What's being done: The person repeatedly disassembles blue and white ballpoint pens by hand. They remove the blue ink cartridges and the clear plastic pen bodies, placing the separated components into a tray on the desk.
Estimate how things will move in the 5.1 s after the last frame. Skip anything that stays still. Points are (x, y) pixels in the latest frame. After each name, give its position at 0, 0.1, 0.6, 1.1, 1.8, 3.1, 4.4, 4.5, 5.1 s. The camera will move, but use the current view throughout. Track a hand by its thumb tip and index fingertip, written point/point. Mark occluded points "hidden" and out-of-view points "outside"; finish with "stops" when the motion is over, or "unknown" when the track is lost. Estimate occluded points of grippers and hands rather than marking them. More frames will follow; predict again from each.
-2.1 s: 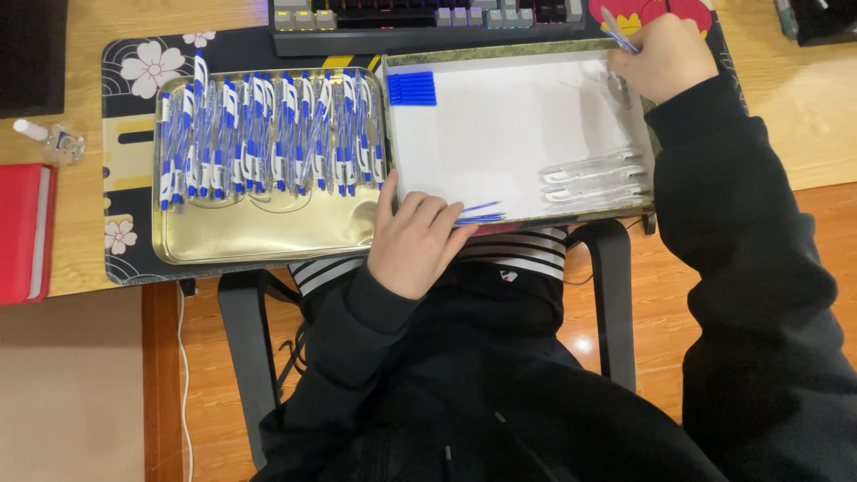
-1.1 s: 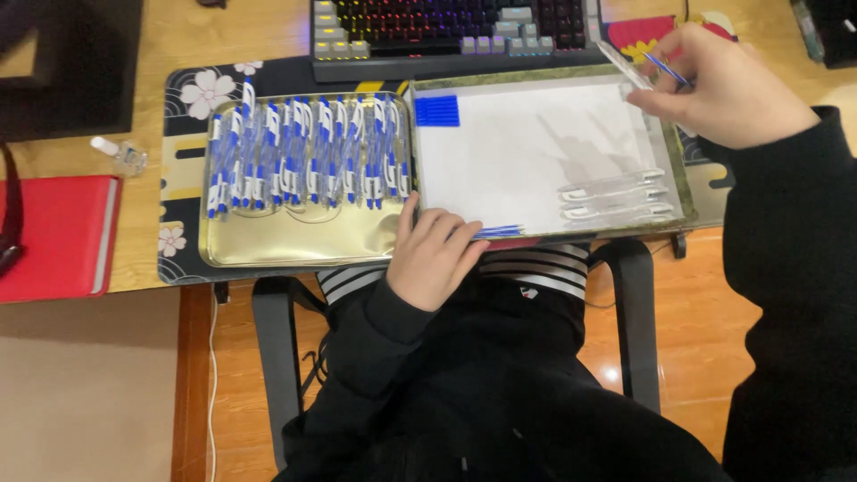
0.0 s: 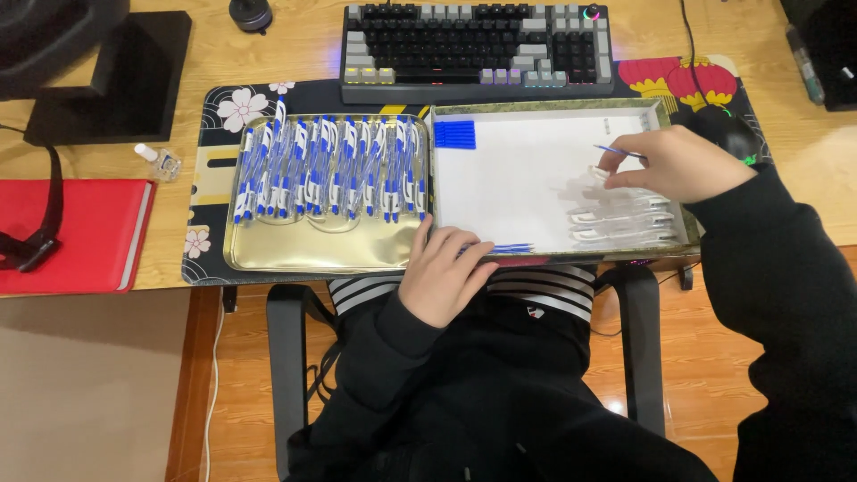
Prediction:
thin blue ink refill: (621, 153) (612, 162) (602, 176) (590, 113) (650, 96) (647, 126) (620, 278) (650, 282) (550, 311)
clear pen barrel with white clip: (607, 174) (598, 185) (597, 198) (597, 119) (649, 115) (642, 115) hidden hidden hidden
clear ballpoint pen with white clip: hidden hidden hidden hidden hidden (389, 180) (468, 242) (537, 296) (540, 313)
left hand: (493, 264)/(489, 247) (494, 265)/(490, 247) (492, 266)/(489, 247) (477, 264)/(480, 242) (461, 258)/(467, 239) (408, 211)/(403, 194) (399, 282)/(389, 275) (463, 309)/(458, 301) (527, 325)/(535, 310)
right hand: (611, 182)/(608, 174) (602, 186)/(599, 182) (594, 198)/(593, 198) (578, 121)/(594, 139) (647, 107)/(666, 109) (629, 127)/(630, 145) (587, 264)/(566, 245) (610, 262)/(590, 239) (527, 288)/(525, 313)

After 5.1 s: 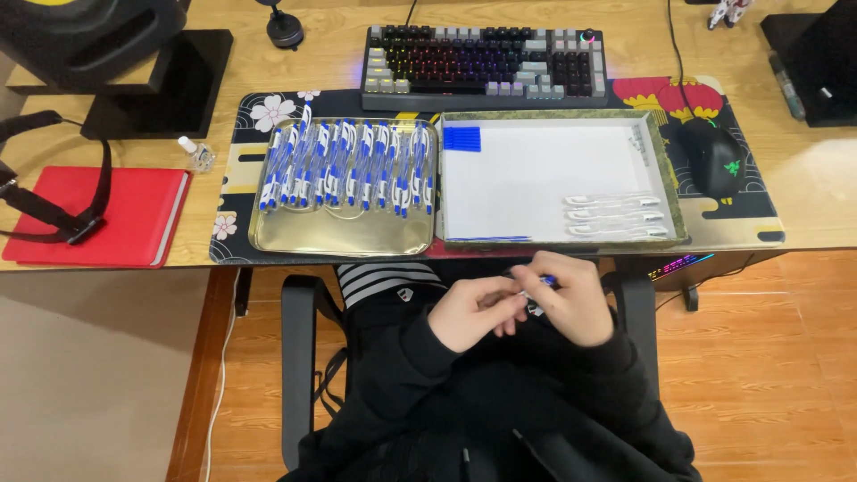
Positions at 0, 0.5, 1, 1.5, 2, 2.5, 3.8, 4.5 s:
thin blue ink refill: (541, 283) (560, 280) (561, 282) (549, 305) (536, 300) (547, 264) (560, 172) (487, 144)
clear ballpoint pen with white clip: (533, 288) (487, 261) (498, 281) (482, 274) (484, 254) (491, 271) (521, 278) (516, 276)
blue plastic pen plunger: hidden hidden hidden hidden hidden hidden (532, 166) (488, 138)
left hand: (521, 301)/(529, 289) (491, 266)/(495, 254) (505, 294)/(503, 278) (490, 275)/(483, 264) (489, 265)/(481, 247) (501, 279)/(491, 255) (518, 286)/(523, 269) (509, 284)/(519, 269)
right hand: (520, 261)/(518, 285) (602, 240)/(538, 268) (593, 240)/(532, 288) (503, 284)/(495, 275) (498, 270)/(491, 263) (514, 264)/(508, 271) (536, 177)/(530, 161) (495, 152)/(490, 143)

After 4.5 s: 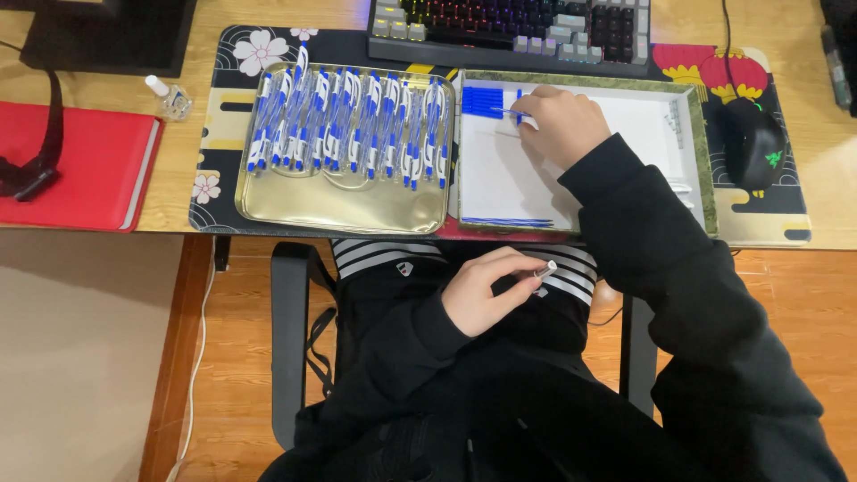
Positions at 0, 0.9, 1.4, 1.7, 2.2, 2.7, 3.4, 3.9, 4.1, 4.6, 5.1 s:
thin blue ink refill: (512, 111) (511, 105) (510, 105) (513, 106) (512, 105) (512, 106) (541, 109) (560, 227) (572, 200) (784, 66) (646, 151)
clear ballpoint pen with white clip: (544, 272) (545, 272) (547, 273) (548, 275) (548, 275) (548, 275) (505, 264) (509, 220) (525, 204) (701, 83) (611, 144)
left hand: (536, 281)/(548, 264) (537, 282)/(548, 267) (537, 282)/(548, 267) (539, 284)/(550, 269) (538, 284)/(550, 269) (540, 285)/(551, 270) (498, 249)/(505, 222) (451, 216)/(452, 200) (485, 234)/(490, 218) (498, 240)/(506, 231) (497, 226)/(503, 209)
right hand: (521, 122)/(515, 111) (503, 126)/(506, 85) (500, 128)/(504, 85) (507, 129)/(508, 85) (505, 127)/(505, 86) (502, 127)/(504, 86) (524, 117)/(523, 100) (541, 233)/(518, 198) (533, 207)/(527, 193) (700, 72)/(693, 86) (592, 153)/(584, 151)

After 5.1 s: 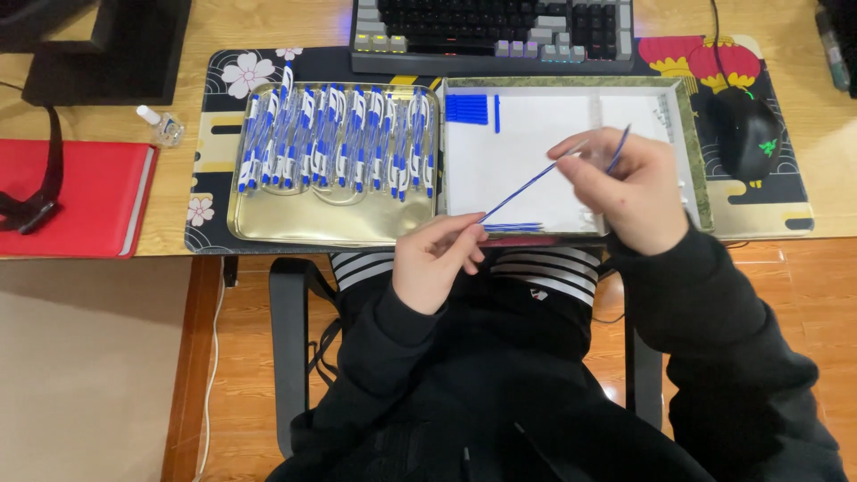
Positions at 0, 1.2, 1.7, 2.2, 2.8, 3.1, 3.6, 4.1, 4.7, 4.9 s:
thin blue ink refill: (619, 150) (680, 81) (653, 99) (662, 131) (659, 192) (661, 191) (668, 195) (672, 193) (653, 178) (642, 175)
clear ballpoint pen with white clip: (584, 145) (671, 84) (650, 99) (634, 141) (640, 209) (638, 211) (636, 213) (635, 213) hidden hidden
thin blue ink refill: (517, 193) (509, 224) (512, 222) hidden hidden hidden hidden hidden hidden hidden
left hand: (478, 232)/(484, 215) (504, 236)/(484, 230) (503, 234)/(486, 228) (501, 235)/(491, 223) (505, 241)/(499, 226) (505, 245)/(498, 226) (495, 235)/(489, 212) (451, 212)/(450, 195) (423, 165)/(400, 153) (399, 167)/(390, 164)
right hand: (566, 155)/(558, 154) (664, 94)/(688, 108) (646, 109)/(658, 106) (648, 157)/(641, 132) (654, 222)/(655, 217) (655, 222)/(646, 216) (660, 222)/(655, 223) (665, 223)/(661, 224) (640, 195)/(627, 194) (632, 193)/(629, 212)

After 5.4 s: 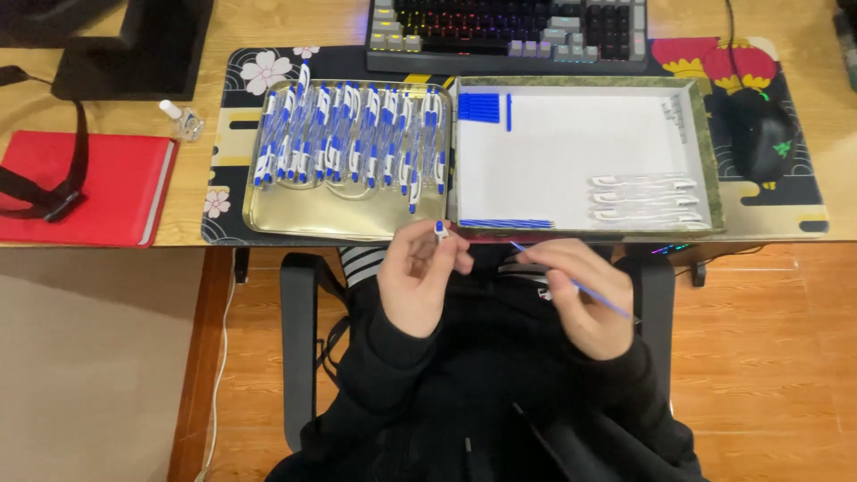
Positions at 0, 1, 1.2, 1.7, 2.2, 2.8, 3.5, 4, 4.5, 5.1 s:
thin blue ink refill: (576, 283) (552, 301) (551, 293) (576, 275) (555, 273) (639, 188) (506, 66) (482, 85) (450, 110) (541, 90)
clear ballpoint pen with white clip: (441, 236) (486, 243) (484, 242) (509, 277) (524, 266) (539, 274) (528, 269) (526, 268) (525, 268) (503, 265)
blue plastic pen plunger: hidden hidden hidden hidden hidden (581, 168) (511, 86) (491, 83) (471, 107) (483, 100)
left hand: (440, 239)/(435, 228) (484, 243)/(485, 226) (486, 247)/(480, 225) (515, 275)/(505, 254) (530, 278)/(520, 254) (536, 283)/(541, 267) (524, 282)/(533, 263) (522, 278)/(531, 263) (521, 279)/(529, 262) (505, 266)/(513, 240)
right hand: (554, 271)/(531, 258) (521, 276)/(504, 262) (522, 267)/(506, 251) (540, 269)/(527, 277) (529, 268)/(522, 242) (585, 178)/(591, 166) (508, 93)/(510, 85) (486, 85)/(483, 61) (466, 98)/(472, 99) (511, 106)/(512, 117)

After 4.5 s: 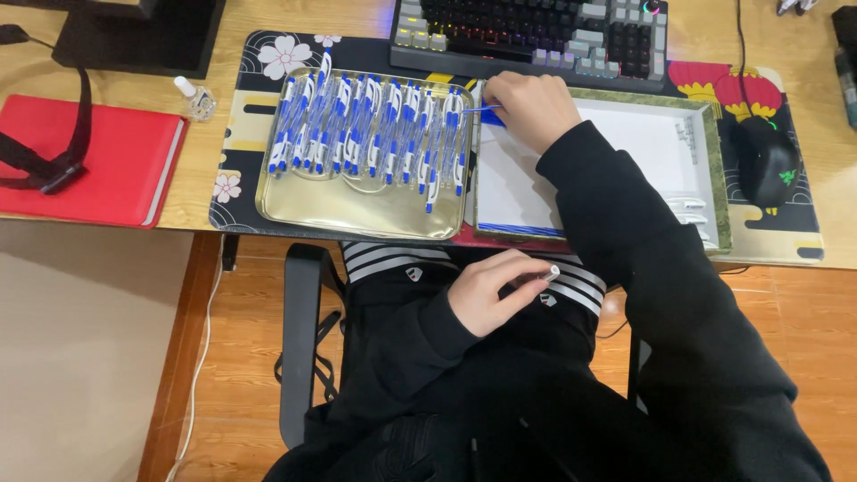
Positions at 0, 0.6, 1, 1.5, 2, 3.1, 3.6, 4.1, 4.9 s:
thin blue ink refill: (473, 110) (576, 98) (550, 277) (626, 223) (791, 131) hidden (707, 107) (680, 100) (750, 119)
clear ballpoint pen with white clip: (548, 273) (526, 269) (521, 248) (562, 213) (724, 132) hidden (699, 108) (687, 101) (711, 138)
blue plastic pen plunger: (493, 108) (509, 102) stops
thin blue ink refill: hidden hidden hidden hidden (549, 187) (552, 176) (537, 216) stops
left hand: (543, 284)/(551, 267) (527, 270)/(537, 245) (494, 238)/(487, 217) (516, 250)/(519, 241) (507, 228)/(509, 220) (504, 199)/(502, 190) (493, 202)/(497, 192) (493, 207)/(492, 193) (510, 207)/(517, 197)
right hand: (489, 99)/(496, 100) (544, 111)/(543, 122) (548, 275)/(534, 252) (564, 222)/(562, 211) (715, 127)/(706, 127) (778, 76)/(809, 101) (702, 124)/(722, 132) (685, 119)/(715, 113) (726, 146)/(724, 127)

